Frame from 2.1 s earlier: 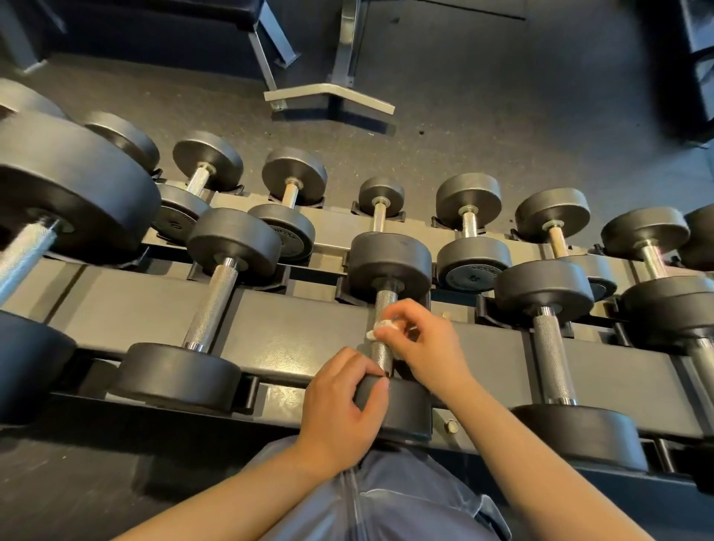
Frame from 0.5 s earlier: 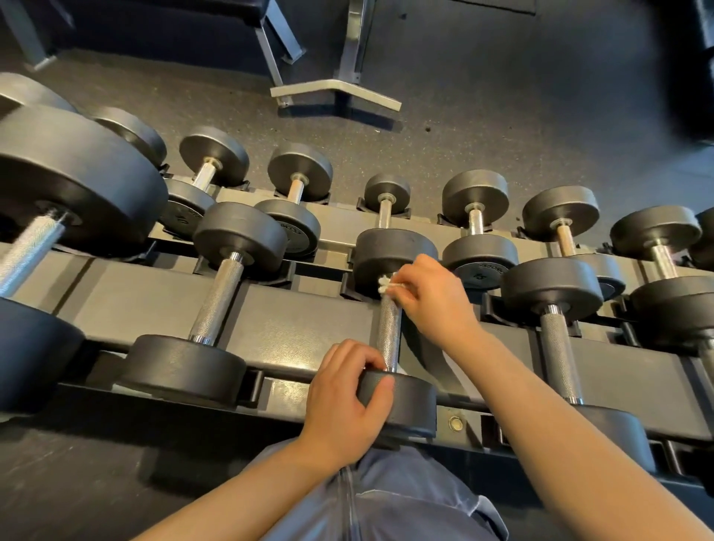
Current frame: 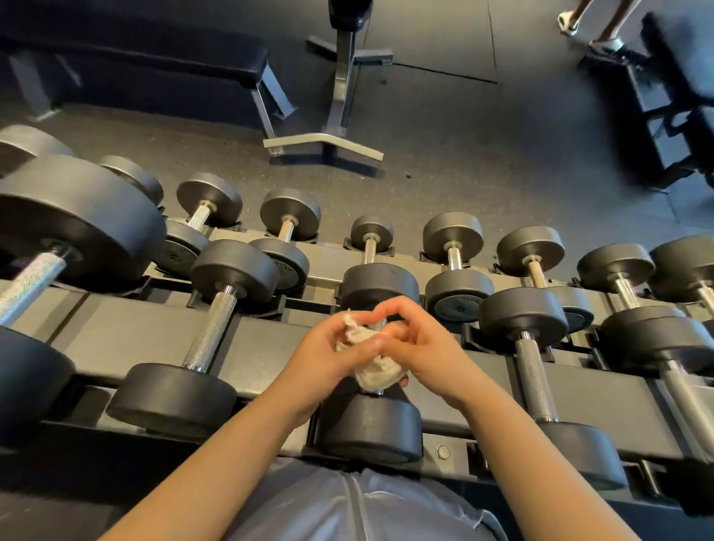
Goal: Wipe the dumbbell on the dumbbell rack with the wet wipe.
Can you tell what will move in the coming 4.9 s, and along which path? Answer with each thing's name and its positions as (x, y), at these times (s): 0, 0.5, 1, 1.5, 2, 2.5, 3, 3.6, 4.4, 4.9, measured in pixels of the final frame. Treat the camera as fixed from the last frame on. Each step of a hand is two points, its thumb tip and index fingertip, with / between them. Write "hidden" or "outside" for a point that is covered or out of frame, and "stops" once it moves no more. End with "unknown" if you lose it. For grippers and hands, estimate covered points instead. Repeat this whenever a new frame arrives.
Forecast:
white wet wipe: (373, 359) (365, 341) (364, 350) (359, 341) (352, 342) (360, 337) (367, 333) (375, 326) (375, 345) (417, 337)
left hand: (382, 344)/(379, 316) (373, 339)/(370, 316) (369, 338)/(369, 340) (348, 313)/(345, 312) (374, 339)/(373, 306) (353, 307)/(344, 309) (359, 333)/(360, 332) (357, 322)/(349, 299) (372, 344)/(369, 335) (361, 341)/(361, 329)
right hand: (369, 336)/(367, 319) (402, 314)/(391, 313) (389, 336)/(380, 304) (376, 325)/(375, 296) (360, 323)/(357, 323) (371, 309)/(366, 312) (396, 294)/(387, 296) (391, 295)/(374, 293) (386, 339)/(381, 332) (426, 332)/(426, 333)

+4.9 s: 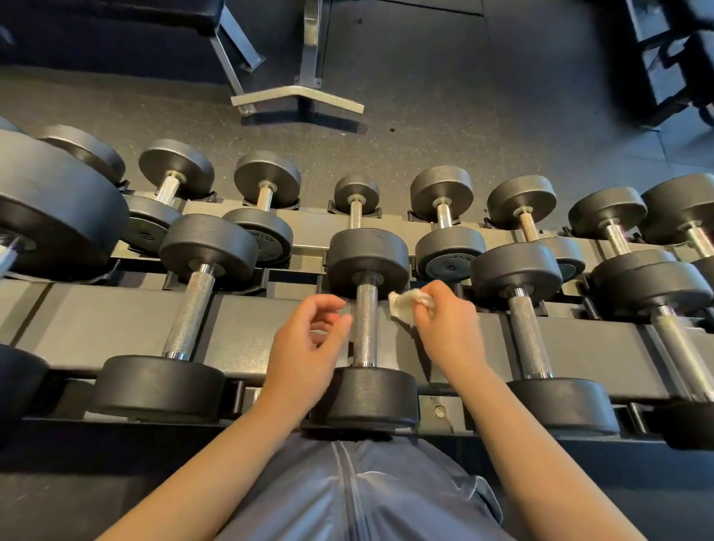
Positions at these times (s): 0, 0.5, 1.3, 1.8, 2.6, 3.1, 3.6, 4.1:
white wet wipe: (408, 305) (387, 302) (389, 295) (363, 336) (363, 330) (357, 305) (358, 327) (358, 354)
left hand: (350, 315)/(349, 303) (361, 328)/(368, 314) (335, 329)/(348, 316) (331, 333)/(346, 319) (326, 331)/(339, 318) (324, 333)/(335, 319) (322, 347)/(321, 329) (328, 350)/(325, 326)
right hand: (417, 298)/(417, 299) (383, 302)/(379, 299) (395, 291)/(385, 288) (362, 336)/(350, 324) (367, 341)/(360, 340) (363, 306)/(353, 286) (357, 305)/(347, 295) (357, 349)/(359, 354)

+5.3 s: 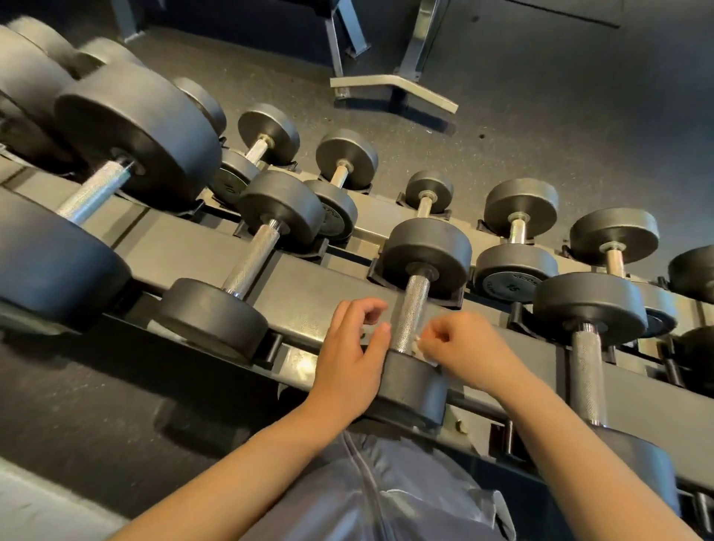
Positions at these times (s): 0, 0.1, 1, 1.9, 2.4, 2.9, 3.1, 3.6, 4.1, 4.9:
white wet wipe: (419, 347) (403, 334) (279, 233) (249, 218) (256, 220) (264, 222) (283, 233) (243, 235) (239, 236) (263, 220)
left hand: (384, 323)/(393, 308) (372, 319)/(382, 313) (221, 276)/(231, 228) (214, 262)/(205, 229) (221, 263)/(210, 236) (221, 274)/(213, 254) (209, 272)/(225, 271) (195, 263)/(210, 250) (187, 258)/(199, 240) (188, 259)/(203, 241)
right hand: (420, 339)/(429, 359) (414, 315)/(421, 335) (283, 241)/(268, 237) (251, 222)/(255, 216) (253, 245)/(256, 240) (270, 230)/(264, 216) (283, 245)/(274, 236) (245, 231)/(246, 224) (239, 234)/(250, 240) (269, 220)/(265, 223)

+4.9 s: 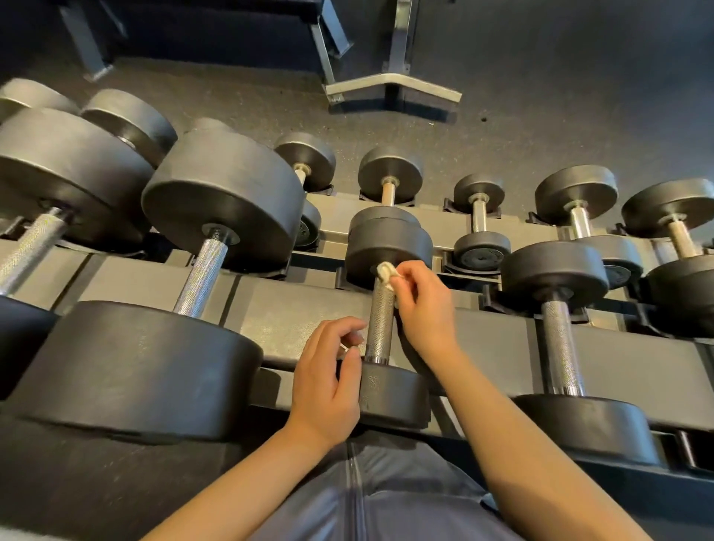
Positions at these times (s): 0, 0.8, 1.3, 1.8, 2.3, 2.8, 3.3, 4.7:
white wet wipe: (387, 274) (404, 341) (399, 294) (387, 298) (374, 302) (366, 303) hidden (402, 288)
left hand: (356, 343)/(370, 322) (361, 346)/(370, 327) (356, 345)/(365, 324) (358, 347)/(365, 325) (359, 346)/(369, 323) (357, 348)/(367, 326) (350, 345)/(344, 310) (353, 346)/(351, 321)
right hand: (392, 273)/(391, 277) (412, 335)/(409, 339) (405, 292)/(407, 296) (384, 312)/(390, 307) (365, 324)/(362, 302) (365, 304)/(362, 303) (363, 302)/(355, 289) (405, 300)/(393, 295)

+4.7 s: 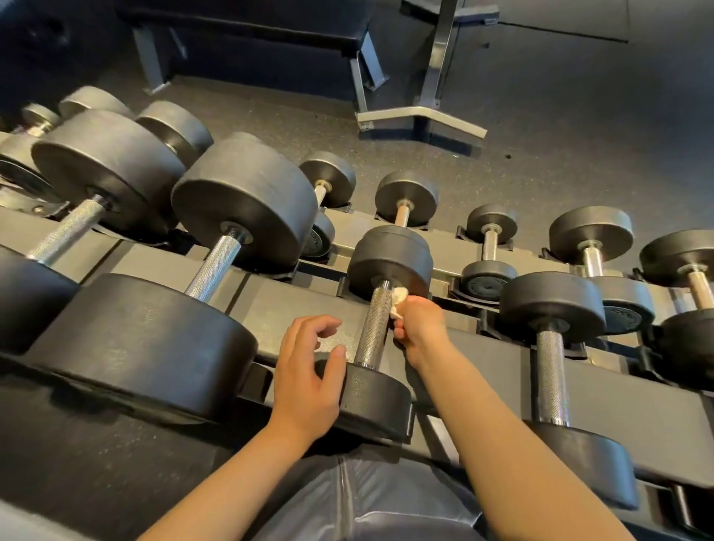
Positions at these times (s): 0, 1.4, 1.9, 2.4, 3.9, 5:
white wet wipe: (398, 301) hidden hidden (360, 342) (389, 361) (238, 290)
left hand: (340, 345)/(342, 322) (327, 340)/(329, 319) (316, 331)/(317, 312) (321, 332)/(323, 313) (328, 342)/(335, 325) (258, 347)/(266, 329)
right hand: (401, 313)/(390, 307) (368, 290)/(358, 278) (350, 354)/(354, 361) (374, 340)/(360, 334) (389, 360)/(386, 371) (253, 288)/(258, 289)

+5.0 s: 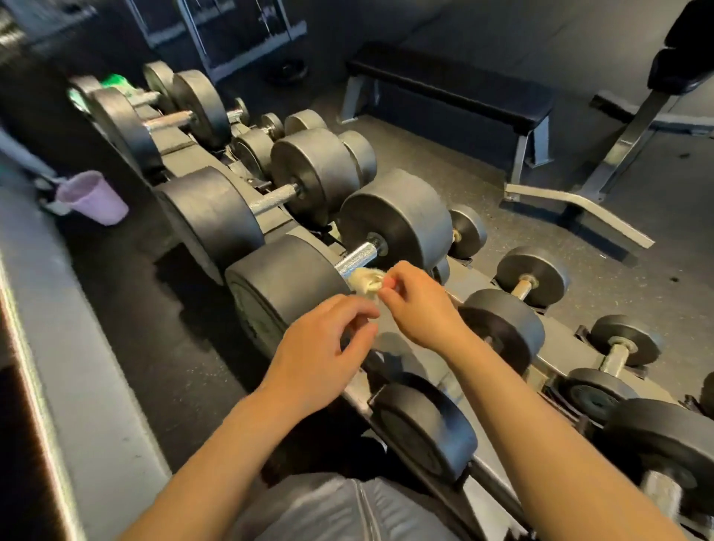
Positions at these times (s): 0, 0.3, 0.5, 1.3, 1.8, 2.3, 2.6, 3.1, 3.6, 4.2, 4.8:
white wet wipe: (368, 283) (341, 267) (339, 266) (369, 237) (350, 242) (319, 270) (362, 234) (356, 250) (348, 279) (355, 257) (373, 259)
left hand: (375, 326)/(384, 318) (267, 278)/(277, 276) (278, 226)/(284, 220) (310, 220)/(310, 244) (316, 226)/(314, 246) (316, 232)/(307, 249) (315, 228)/(304, 249) (315, 233)/(308, 248) (314, 233)/(308, 249) (314, 234)/(308, 251) (314, 224)/(310, 245)
right hand: (380, 286)/(382, 289) (347, 270)/(349, 274) (338, 271)/(340, 265) (369, 241)/(372, 248) (341, 242)/(344, 250) (320, 275)/(320, 273) (363, 236)/(362, 238) (349, 257)/(347, 255) (335, 274)/(345, 286) (380, 249)/(362, 254) (369, 258)/(363, 258)

